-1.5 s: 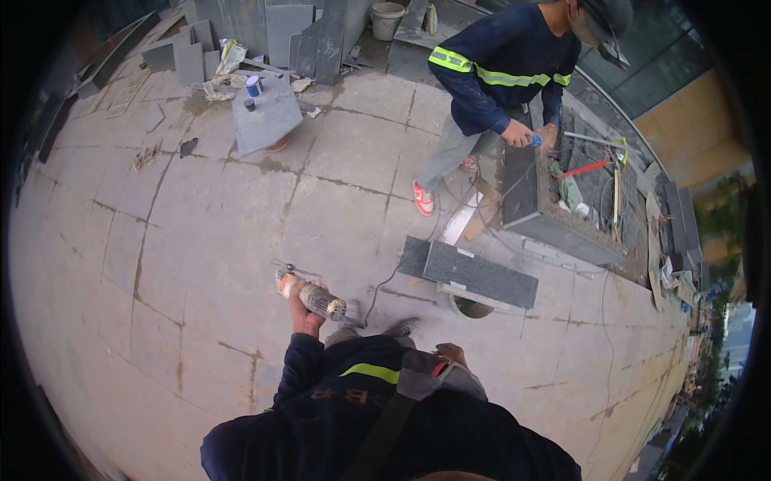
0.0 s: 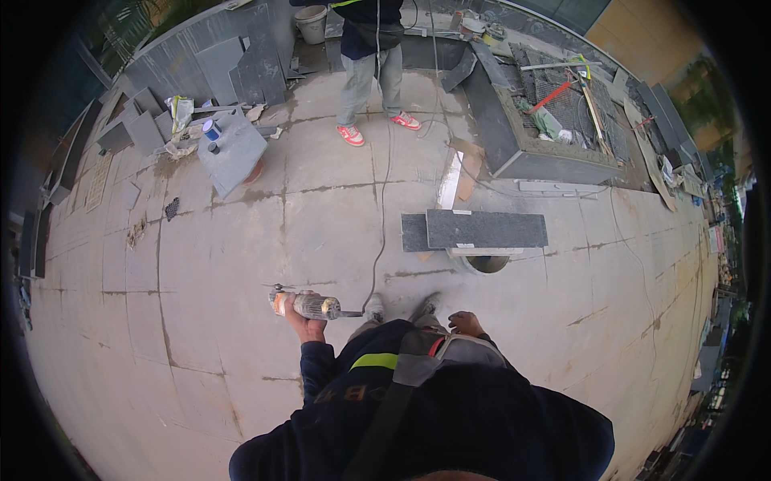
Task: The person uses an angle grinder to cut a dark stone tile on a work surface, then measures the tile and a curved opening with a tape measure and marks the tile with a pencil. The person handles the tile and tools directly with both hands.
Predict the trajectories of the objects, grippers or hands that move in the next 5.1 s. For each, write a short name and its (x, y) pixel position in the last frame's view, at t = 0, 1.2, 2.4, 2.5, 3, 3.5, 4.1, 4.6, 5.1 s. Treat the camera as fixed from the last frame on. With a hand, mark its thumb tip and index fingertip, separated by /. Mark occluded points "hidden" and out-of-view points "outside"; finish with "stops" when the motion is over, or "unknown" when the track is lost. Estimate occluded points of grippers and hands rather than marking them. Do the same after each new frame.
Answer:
orange and grey corded angle grinder: (304, 305) (286, 308) (422, 279) (425, 283) (422, 277) (417, 285) (413, 286) (387, 255) (387, 252)
left hand: (292, 293)/(299, 293) (278, 297)/(280, 299) (408, 271)/(411, 273) (415, 275)/(419, 277) (413, 269)/(414, 269) (415, 278)/(415, 279) (418, 282)/(418, 282) (390, 248)/(391, 249) (390, 245)/(389, 246)
right hand: (451, 317)/(448, 319) (457, 259)/(457, 275) (504, 234)/(493, 239) (493, 248)/(480, 253) (519, 220)/(526, 226) (492, 235)/(491, 235) (433, 303)/(433, 286) (402, 278)/(404, 254) (402, 276)/(399, 248)

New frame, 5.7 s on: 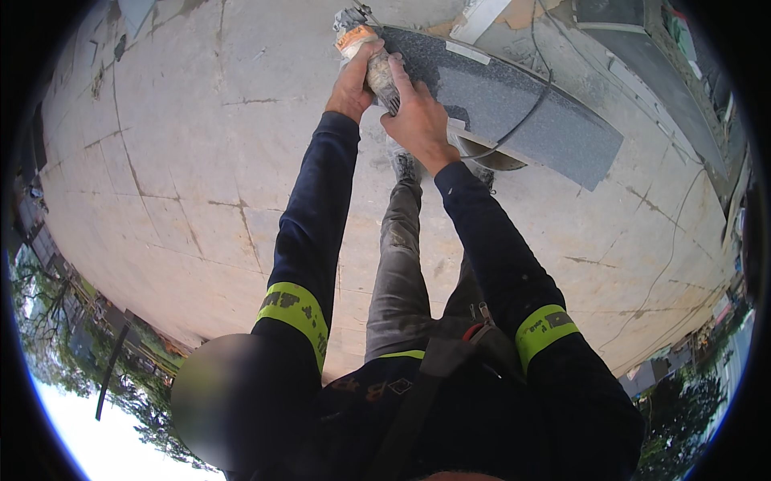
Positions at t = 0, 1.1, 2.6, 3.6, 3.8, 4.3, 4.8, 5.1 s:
orange and grey corded angle grinder: (370, 60) (371, 58) (373, 62) (376, 66) (374, 70) (374, 66) (378, 75) (383, 78)
left hand: (379, 43)/(383, 46) (382, 44)/(386, 47) (377, 46)/(386, 48) (390, 83)/(381, 69) (387, 89)/(380, 68) (388, 89)/(381, 69) (386, 89)/(377, 70) (392, 99)/(384, 71)
right hand: (387, 117)/(397, 58) (390, 115)/(400, 57) (391, 117)/(398, 58) (391, 121)/(402, 65) (393, 126)/(402, 69) (387, 115)/(400, 62) (394, 130)/(407, 75) (397, 129)/(410, 76)

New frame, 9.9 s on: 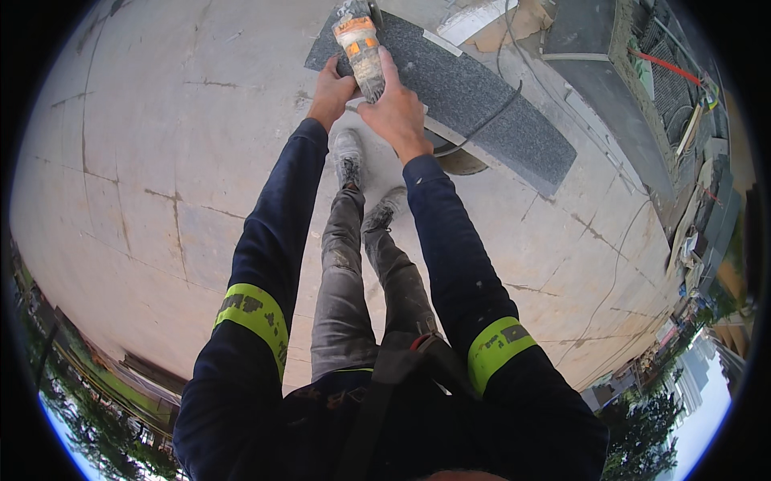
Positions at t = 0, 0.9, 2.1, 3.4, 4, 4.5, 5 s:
orange and grey corded angle grinder: (361, 48) (365, 65) (364, 62) (365, 64) (359, 49) (368, 68) (362, 51)
right hand: (365, 105)/(387, 49) (370, 123)/(392, 66) (369, 127)/(390, 69) (372, 125)/(396, 67) (363, 106)/(387, 51) (374, 128)/(397, 70) (365, 108)/(389, 52)

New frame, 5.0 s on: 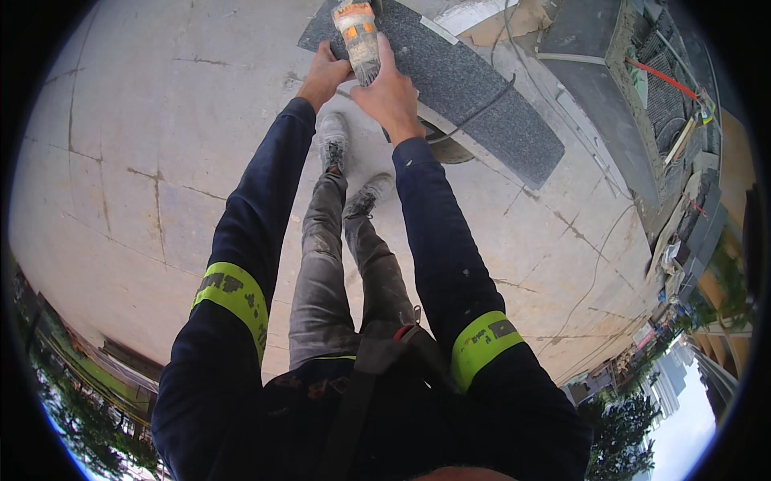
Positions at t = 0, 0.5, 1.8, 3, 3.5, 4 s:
orange and grey corded angle grinder: (360, 34) (365, 55) (364, 51) (369, 65) (360, 39) (368, 65)
right hand: (358, 91)/(387, 37) (366, 113)/(395, 59) (362, 107)/(395, 52) (371, 127)/(399, 72) (359, 96)/(388, 43) (369, 127)/(399, 69)

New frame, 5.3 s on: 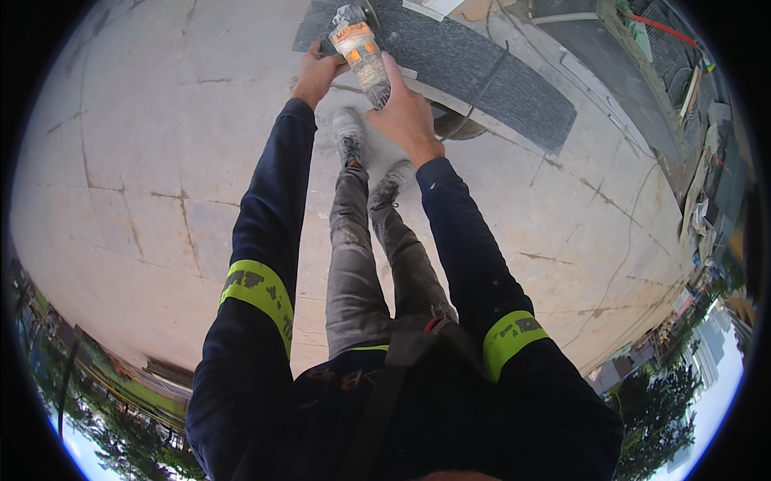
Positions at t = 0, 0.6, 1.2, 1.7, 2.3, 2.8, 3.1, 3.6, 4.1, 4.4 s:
orange and grey corded angle grinder: (361, 54) (358, 49) (362, 55) (358, 44) (365, 61) (369, 69) (366, 60) (357, 46) (371, 64) (361, 47)
right hand: (373, 112)/(391, 56) (374, 105)/(387, 49) (374, 113)/(392, 56) (371, 100)/(386, 45) (379, 117)/(394, 60) (384, 130)/(399, 72) (378, 120)/(394, 63) (371, 100)/(387, 45) (382, 121)/(401, 64) (373, 103)/(391, 48)

